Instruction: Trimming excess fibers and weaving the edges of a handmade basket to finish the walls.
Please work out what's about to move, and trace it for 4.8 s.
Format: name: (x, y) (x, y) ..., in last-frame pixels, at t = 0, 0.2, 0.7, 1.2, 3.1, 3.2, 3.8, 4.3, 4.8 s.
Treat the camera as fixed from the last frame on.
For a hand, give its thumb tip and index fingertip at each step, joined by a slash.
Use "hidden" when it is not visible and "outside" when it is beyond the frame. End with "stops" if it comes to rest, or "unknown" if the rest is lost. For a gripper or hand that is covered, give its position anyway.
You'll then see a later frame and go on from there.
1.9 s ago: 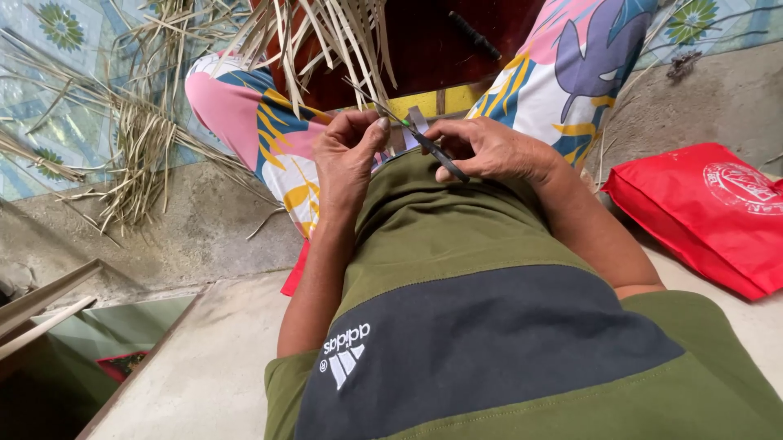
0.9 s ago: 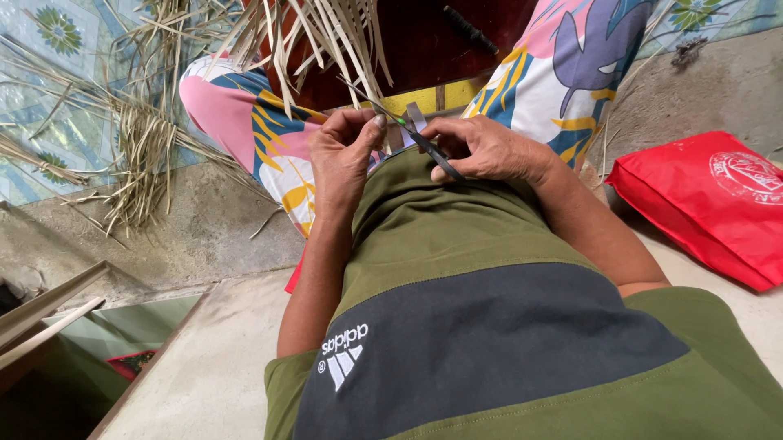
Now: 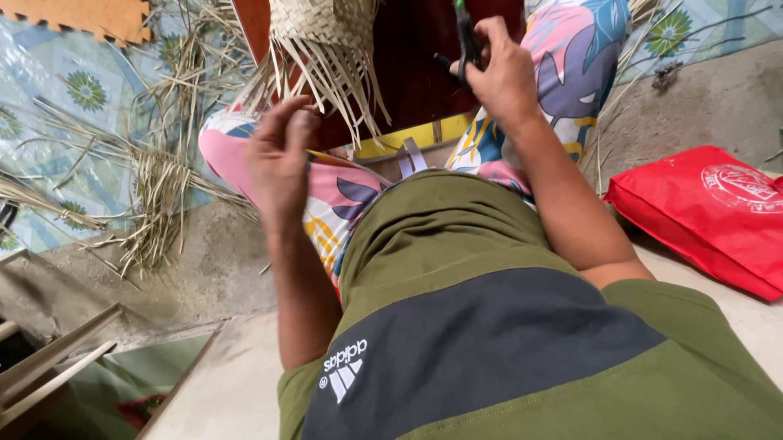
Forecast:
black and green scissors: (462, 22) (468, 18) (456, 4) outside (473, 29) (480, 31) (378, 37) (387, 35) (380, 44)
woven straw basket: (322, 18) (322, 18) (314, 8) (338, 52) (374, 57) (370, 59) (355, 75) (345, 75) (343, 76)
left hand: (307, 120)/(302, 98) (342, 87)/(321, 70) (315, 32)/(319, 31) (298, 91)/(298, 78) (375, 97)/(375, 105) (361, 93)/(367, 98) (371, 114)/(359, 98) (364, 113)/(350, 92) (357, 107)/(348, 92)
right hand: (461, 69)/(479, 32) (469, 67)/(484, 35) (444, 51)/(452, 27) (469, 42)/outside (451, 33)/outside (454, 38)/outside (366, 38)/(350, 21) (391, 39)/(374, 25) (383, 48)/(359, 26)

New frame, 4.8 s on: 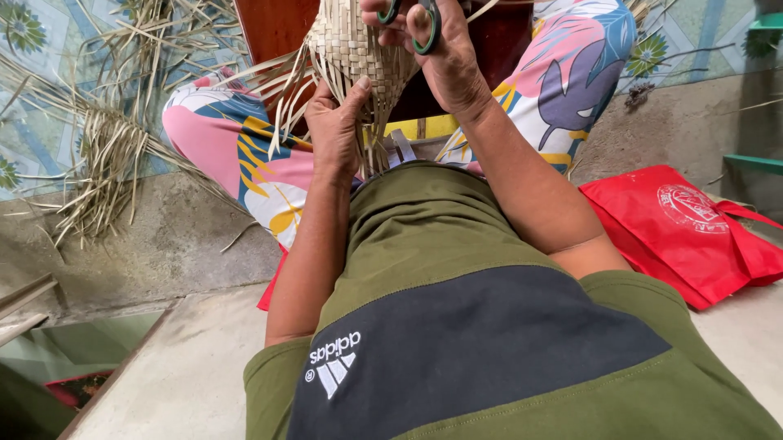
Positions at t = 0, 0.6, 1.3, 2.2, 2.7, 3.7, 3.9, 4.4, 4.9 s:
black and green scissors: (412, 15) (424, 126) (443, 126) (444, 124) (448, 126) (451, 123) (443, 73) (368, 95) (378, 82)
woven straw basket: (361, 46) (387, 43) (378, 47) (396, 56) (399, 54) (389, 39) (395, 32) (410, 11) (396, 11)
left hand: (365, 84)/(356, 67) (358, 80)/(354, 79) (355, 84)/(358, 72) (353, 92)/(363, 83) (350, 106)/(352, 94) (349, 91)/(348, 87) (358, 91)/(358, 84) (386, 87)/(377, 99) (374, 83)/(371, 90)
right hand: (418, 18)/outside (456, 178)/(428, 142) (486, 173)/(446, 151) (490, 174)/(447, 150) (491, 177)/(450, 148) (483, 185)/(442, 152) (452, 170)/(412, 96) (381, 150)/(374, 75) (364, 155)/(376, 63)

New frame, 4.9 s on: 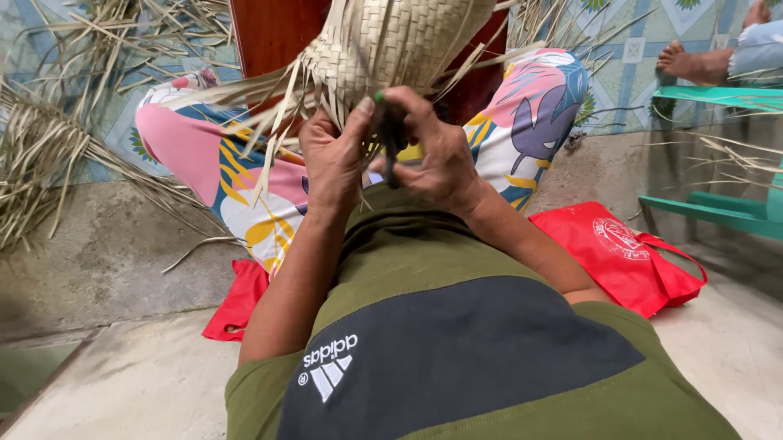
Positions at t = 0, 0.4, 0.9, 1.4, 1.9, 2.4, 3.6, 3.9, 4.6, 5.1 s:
black and green scissors: (379, 100) (445, 74) (416, 101) (447, 77) (442, 87) (425, 95) (462, 7) outside (418, 57) outside
woven straw basket: (394, 43) (372, 59) (358, 38) outside outside outside outside outside outside outside
left hand: (368, 103)/(364, 109) (358, 100)/(343, 94) (331, 87)/(320, 85) (334, 62)/(317, 48) (334, 95)/(328, 90) (295, 62)/(300, 65) (7, 56)/outside outside outside outside
right hand: (359, 166)/(381, 83) (426, 129)/(421, 87) (408, 152)/(404, 122) (431, 132)/(426, 101) (421, 136)/(422, 101) (407, 146)/(413, 111) (454, 44)/(482, 21) (467, 20)/outside (434, 83)/(403, 80) (251, 44)/(239, 6)

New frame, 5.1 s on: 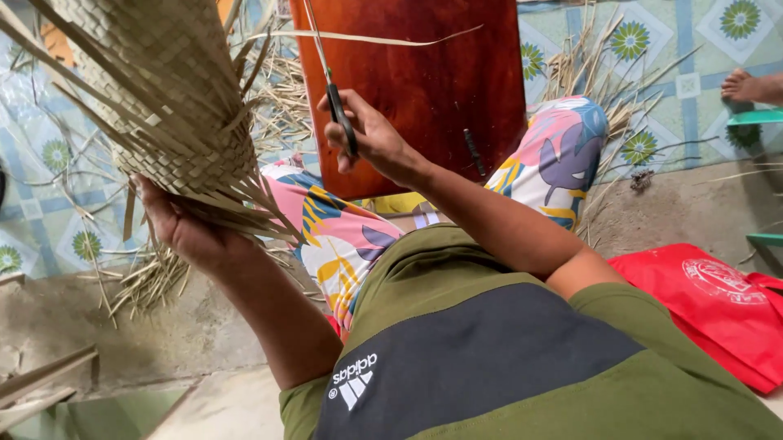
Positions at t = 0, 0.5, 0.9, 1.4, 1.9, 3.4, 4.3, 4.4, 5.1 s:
black and green scissors: (330, 83) (284, 103) (284, 90) (246, 94) (244, 102) (360, 76) (417, 158) (415, 167) (309, 109)
woven straw basket: (171, 92) (157, 141) (135, 158) (136, 157) (143, 151) (165, 168) (306, 175) (282, 165) (168, 148)
left hand: (143, 190)/(146, 159) (145, 228)/(148, 203) (130, 251)/(126, 227) (129, 253)/(129, 227) (128, 249)/(130, 226) (217, 231)/(200, 230) (312, 224)/(291, 219) (270, 225)/(275, 211) (193, 214)/(205, 216)
right hand: (328, 130)/(322, 109) (288, 142)/(281, 125) (278, 133)/(274, 91) (257, 149)/(250, 109) (273, 146)/(260, 128) (409, 104)/(356, 98) (445, 204)/(413, 176) (446, 210)/(416, 184) (323, 164)/(305, 112)

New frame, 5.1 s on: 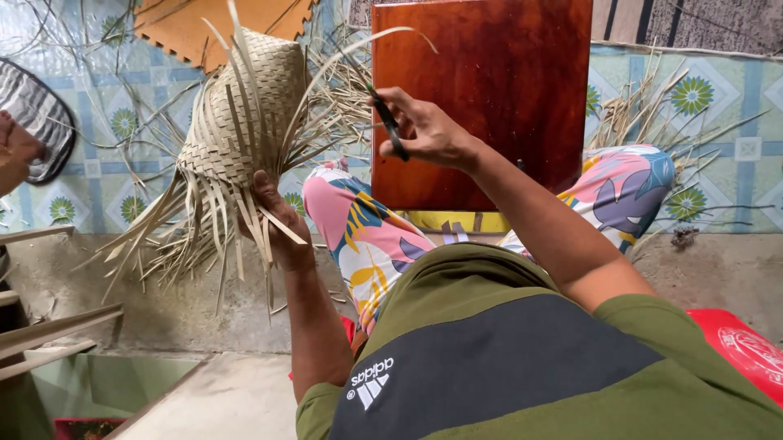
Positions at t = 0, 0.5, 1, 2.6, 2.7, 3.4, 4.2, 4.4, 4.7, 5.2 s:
black and green scissors: (374, 95) (337, 79) (313, 90) hidden (520, 129) stops
woven straw basket: (248, 112) (235, 119) (229, 121) (433, 145) (432, 147) (450, 159) (441, 153) (435, 155) (431, 159) (435, 154)
black-handled weaving pick: (520, 164) (520, 164) (520, 164) (520, 164) (520, 164) (549, 176) (462, 135) (464, 132) (458, 139) (474, 143)
left hand: (258, 174)/(267, 180) (253, 180)/(270, 191) (259, 190)/(259, 186) (410, 179)/(417, 185) (407, 178)/(411, 187) (404, 167)/(406, 172) (440, 224)/(445, 217) (392, 283)/(402, 276) (409, 205)/(411, 197) (417, 175)/(416, 178)
right hand: (378, 148)/(370, 99) (351, 122)/(336, 101) (347, 132)/(326, 119) unknown

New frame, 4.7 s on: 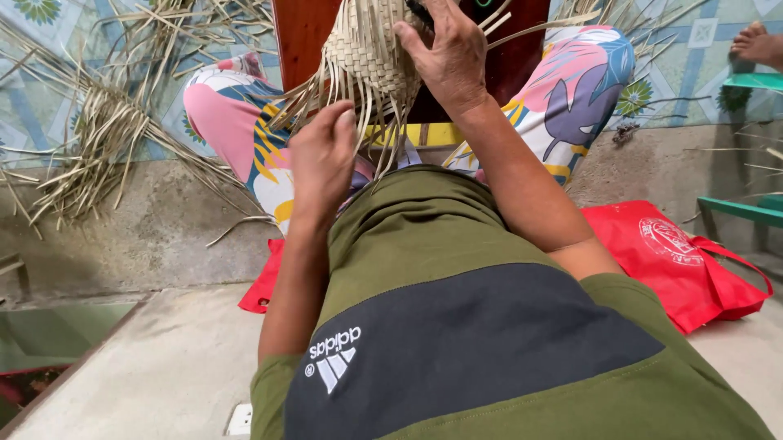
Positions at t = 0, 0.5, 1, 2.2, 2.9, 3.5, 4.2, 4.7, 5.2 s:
woven straw basket: (373, 49) (378, 40) (414, 45) (411, 49) stops
black-handled weaving pick: (416, 10) (437, 16) (429, 100) (428, 94) (432, 98) (434, 100) (427, 97) (423, 96) (419, 97)
left hand: (348, 118)/(350, 106) (357, 73)/(355, 77) (377, 97)/(375, 88) (375, 95)/(379, 89) (381, 97)/(386, 93) (381, 91)/(388, 93) (381, 91)/(381, 96) (380, 104)/(382, 91) (376, 104)/(382, 93)
right hand: (399, 22)/outside (430, 25)/outside (436, 110)/(422, 92) (450, 112)/(427, 87) (448, 115)/(431, 91) (449, 118)/(431, 92) (438, 111)/(420, 94) (436, 108)/(420, 89) (429, 112)/(413, 91)

